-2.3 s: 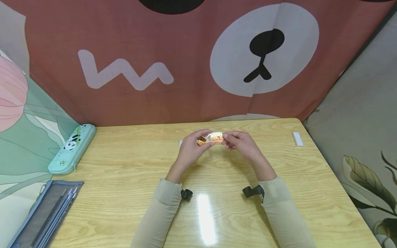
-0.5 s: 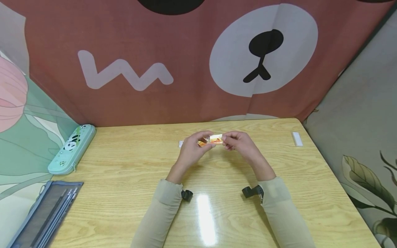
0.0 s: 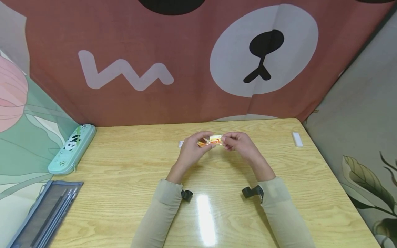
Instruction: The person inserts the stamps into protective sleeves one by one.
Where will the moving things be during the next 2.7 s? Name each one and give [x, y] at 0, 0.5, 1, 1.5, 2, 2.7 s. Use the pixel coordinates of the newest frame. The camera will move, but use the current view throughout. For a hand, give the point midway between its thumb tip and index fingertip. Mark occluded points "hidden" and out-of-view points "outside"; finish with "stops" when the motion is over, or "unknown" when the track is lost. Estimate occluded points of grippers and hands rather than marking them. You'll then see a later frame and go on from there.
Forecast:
orange and cream stamp: [216, 139] [216, 139] [216, 139] [215, 139] [215, 140] [230, 135]
clear plastic stamp sleeve: [215, 139] [215, 139] [214, 139] [214, 139] [214, 140] [228, 135]
right hand: [223, 139] [223, 139] [222, 139] [222, 139] [222, 140] [237, 135]

